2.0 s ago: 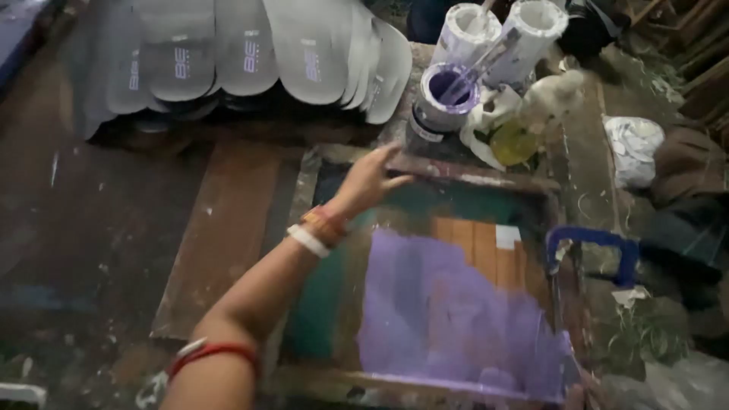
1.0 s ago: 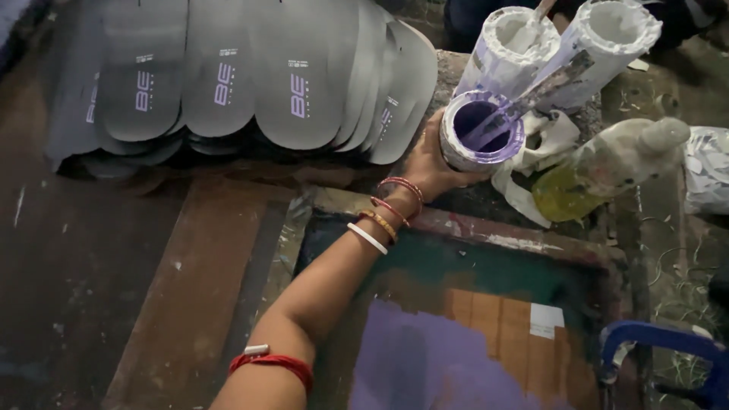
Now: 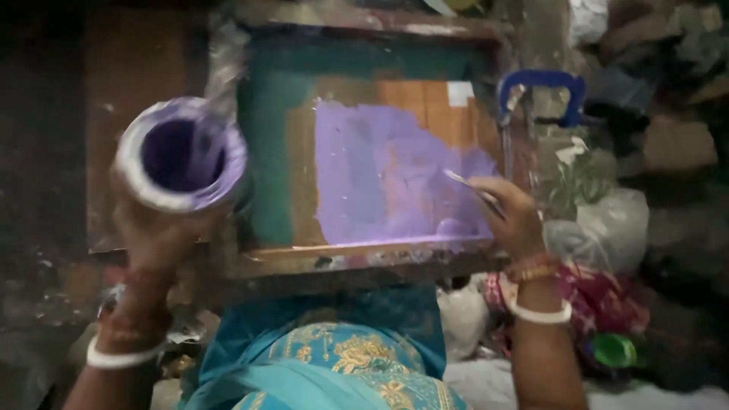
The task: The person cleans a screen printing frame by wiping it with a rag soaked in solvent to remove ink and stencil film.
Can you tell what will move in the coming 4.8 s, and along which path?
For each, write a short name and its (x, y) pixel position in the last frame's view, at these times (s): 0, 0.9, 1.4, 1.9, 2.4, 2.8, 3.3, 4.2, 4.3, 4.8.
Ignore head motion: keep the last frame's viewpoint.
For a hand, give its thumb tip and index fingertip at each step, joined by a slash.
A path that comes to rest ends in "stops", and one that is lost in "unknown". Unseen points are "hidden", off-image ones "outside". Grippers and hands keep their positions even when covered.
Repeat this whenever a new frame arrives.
purple ink can with stirring stick: (182, 159) (249, 231) (362, 210) (385, 211) (332, 200) (326, 198) (323, 193) (375, 200) (373, 202) (284, 171)
small squeegee with red blade: (476, 192) (461, 237) (502, 203) (438, 237) (470, 217) (460, 229) (486, 234) (414, 209) (414, 216) (462, 206)
left hand: (227, 199)/(169, 145) (253, 288)/(222, 195) (380, 256)/(334, 173) (405, 255)/(355, 167) (364, 242)/(297, 167) (352, 246)/(290, 168) (353, 254)/(290, 169) (393, 252)/(343, 165) (396, 251)/(343, 164) (337, 217)/(236, 156)
right hand: (467, 196)/(463, 181) (463, 233)/(458, 227) (520, 202)/(507, 188) (455, 287)/(447, 272) (477, 225)/(463, 209) (485, 252)/(462, 239) (495, 235)/(484, 221) (439, 255)/(429, 237) (437, 264)/(426, 247) (465, 219)/(448, 206)

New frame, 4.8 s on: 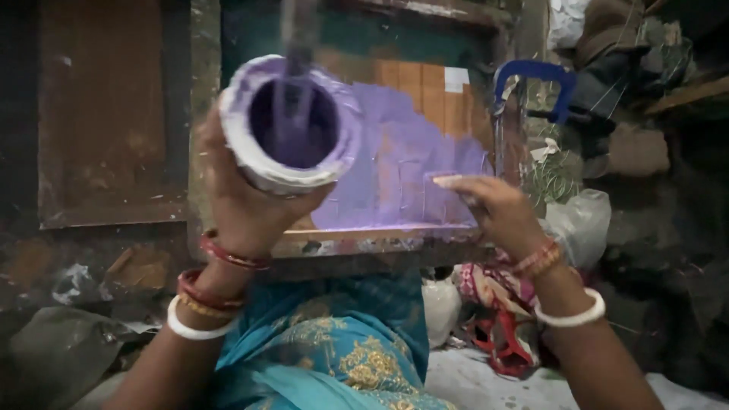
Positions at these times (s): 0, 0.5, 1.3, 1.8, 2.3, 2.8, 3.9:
purple ink can with stirring stick: (289, 129) (252, 145) (297, 163) (322, 168) (332, 196) (316, 203) (292, 221)
small squeegee with red blade: (458, 189) (415, 189) (443, 159) (467, 204) (466, 168) (425, 252) (406, 218)
left hand: (336, 188)/(232, 107) (293, 203)/(199, 135) (318, 223)/(241, 143) (339, 227)/(271, 143) (361, 239)/(298, 149) (359, 223)/(282, 140) (341, 231)/(267, 163)
right hand: (459, 202)/(444, 188) (424, 197)/(407, 190) (452, 172)/(435, 167) (475, 209)/(469, 202) (498, 186)/(488, 177) (449, 275)/(431, 255) (412, 224)/(402, 202)

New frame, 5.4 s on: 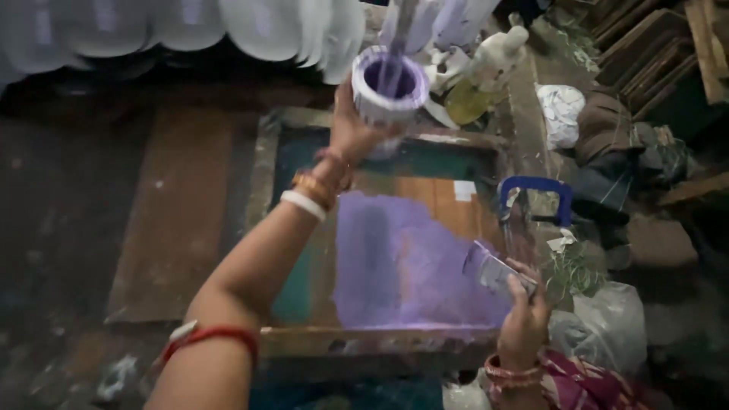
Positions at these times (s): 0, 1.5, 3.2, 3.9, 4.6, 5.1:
purple ink can with stirring stick: (387, 91) (396, 52) stops
small squeegee with red blade: (498, 273) (299, 257) (267, 257) (249, 262) stops
large white rag: (448, 66) (448, 66) hidden (558, 146) (272, 203) (313, 184)
small white cloth scrap: (440, 112) (440, 112) (440, 112) (440, 112) (413, 148) (443, 94)
left hand: (398, 129)/(354, 67) (269, 275)/(274, 269) (240, 277)/(240, 256) (450, 242)/(440, 179) (274, 200)/(269, 169) (315, 189)/(320, 163)
right hand: (515, 279)/(513, 263) (418, 144)/(416, 130) unknown

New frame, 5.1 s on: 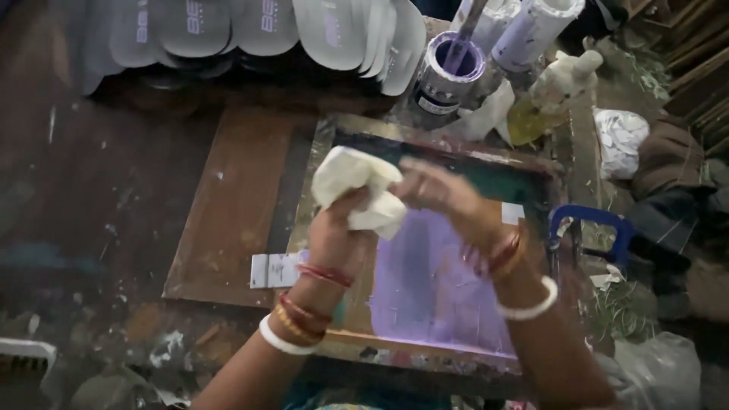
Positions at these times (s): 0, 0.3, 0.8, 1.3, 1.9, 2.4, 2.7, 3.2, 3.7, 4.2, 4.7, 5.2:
large white rag: (359, 188) (400, 241) (578, 281) (590, 357) (606, 322) (519, 270) (483, 266) (467, 262) (457, 260) (459, 258) (577, 194) (567, 269)
plastic bottle of yellow solvent: (551, 98) (551, 98) (551, 98) (546, 92) (618, 123) (481, 266) (467, 272) (465, 268) (457, 269) (463, 275) (559, 176) (555, 96)
left hand: (361, 192)/(367, 168) (362, 191)/(367, 167) (474, 233)/(471, 226) (548, 116)/(519, 61) (574, 147)/(578, 62) (448, 255)/(488, 213) (440, 248)/(484, 227) (437, 250)/(478, 232) (442, 247)/(471, 231) (432, 248)/(469, 226) (504, 195)/(518, 131) (548, 105)/(533, 71)
right hand: (434, 184)/(411, 164) (431, 278)/(429, 266) (581, 274)/(589, 257) (606, 350)/(626, 347) (631, 320)/(635, 299) (526, 267)/(549, 242) (498, 265)/(498, 239) (479, 269)/(473, 247) (470, 265)/(463, 245) (475, 263)/(468, 243) (597, 195)/(593, 170) (590, 268)/(586, 246)

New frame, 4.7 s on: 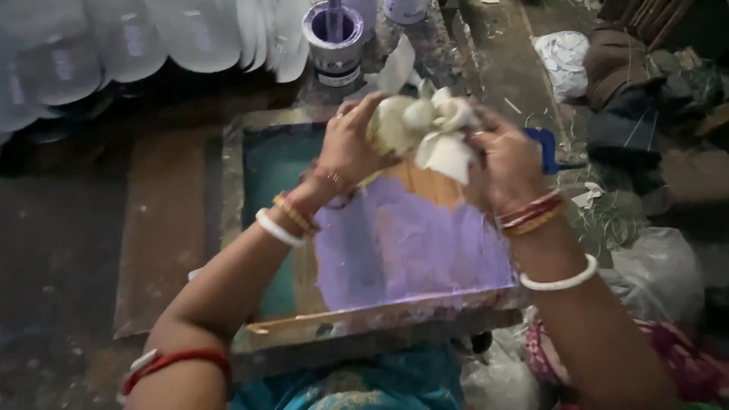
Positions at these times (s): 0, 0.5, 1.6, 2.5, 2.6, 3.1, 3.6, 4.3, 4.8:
small squeegee with red blade: (194, 274) (194, 274) (279, 273) (353, 253) (351, 242) (342, 216) (332, 238) (371, 235) (347, 227)
large white rag: (447, 134) (488, 209) (364, 238) (439, 205) (416, 203) (387, 231) (372, 219) (401, 198) (403, 232)
plastic bottle of yellow solvent: (395, 124) (426, 47) (386, 83) stops
left hand: (397, 157)/(382, 93) (437, 58)/(412, 30) (277, 257)/(258, 242) (354, 210)/(340, 205) (351, 202)/(338, 199) (329, 181)/(321, 184) (328, 200)/(317, 206) (363, 196)/(354, 204) (344, 187)/(330, 192)
right hand: (469, 129)/(460, 107) (509, 201)/(502, 181) (377, 242)/(369, 213) (435, 194)/(435, 176) (415, 204)/(418, 181) (392, 248)/(381, 231) (374, 232)/(368, 211) (401, 217)/(401, 195) (400, 235)/(402, 215)

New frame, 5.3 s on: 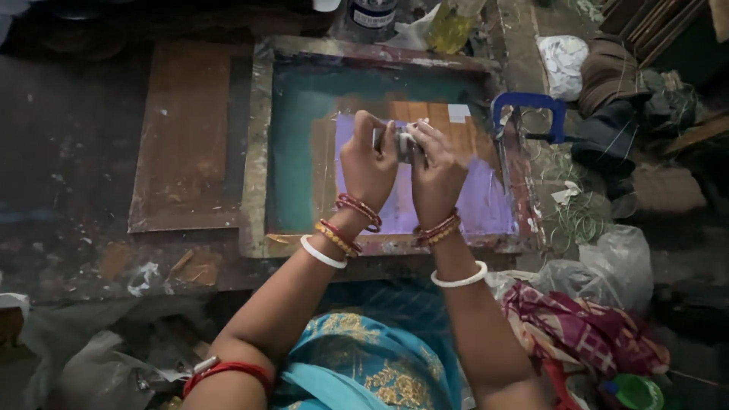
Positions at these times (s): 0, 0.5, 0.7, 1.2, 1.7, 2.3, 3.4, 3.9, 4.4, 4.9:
small squeegee with red blade: (399, 142) (377, 122) (385, 148) (390, 155) (373, 140) (389, 153) (391, 155) (395, 145) (388, 161) (375, 154)
large white rag: (417, 134) (399, 183) (442, 146) (442, 140) (397, 166) (407, 132) (404, 152) (395, 163) (423, 145) (394, 155)
left hand: (394, 126)/(380, 131) (358, 106)/(344, 115) (367, 125)/(351, 133) (371, 132)/(358, 138) (356, 119)/(346, 129) (373, 124)/(363, 134) (374, 129)/(369, 136) (377, 131)/(371, 140) (364, 132)/(362, 144) (363, 130)/(363, 136)
right hand: (415, 145)/(414, 128) (402, 189)/(404, 177) (444, 156)/(450, 140) (439, 128)/(440, 122) (403, 173)/(409, 159) (413, 145)/(415, 127) (395, 160)/(391, 145) (398, 161)/(393, 145) (441, 130)/(440, 115) (389, 175)/(393, 147)

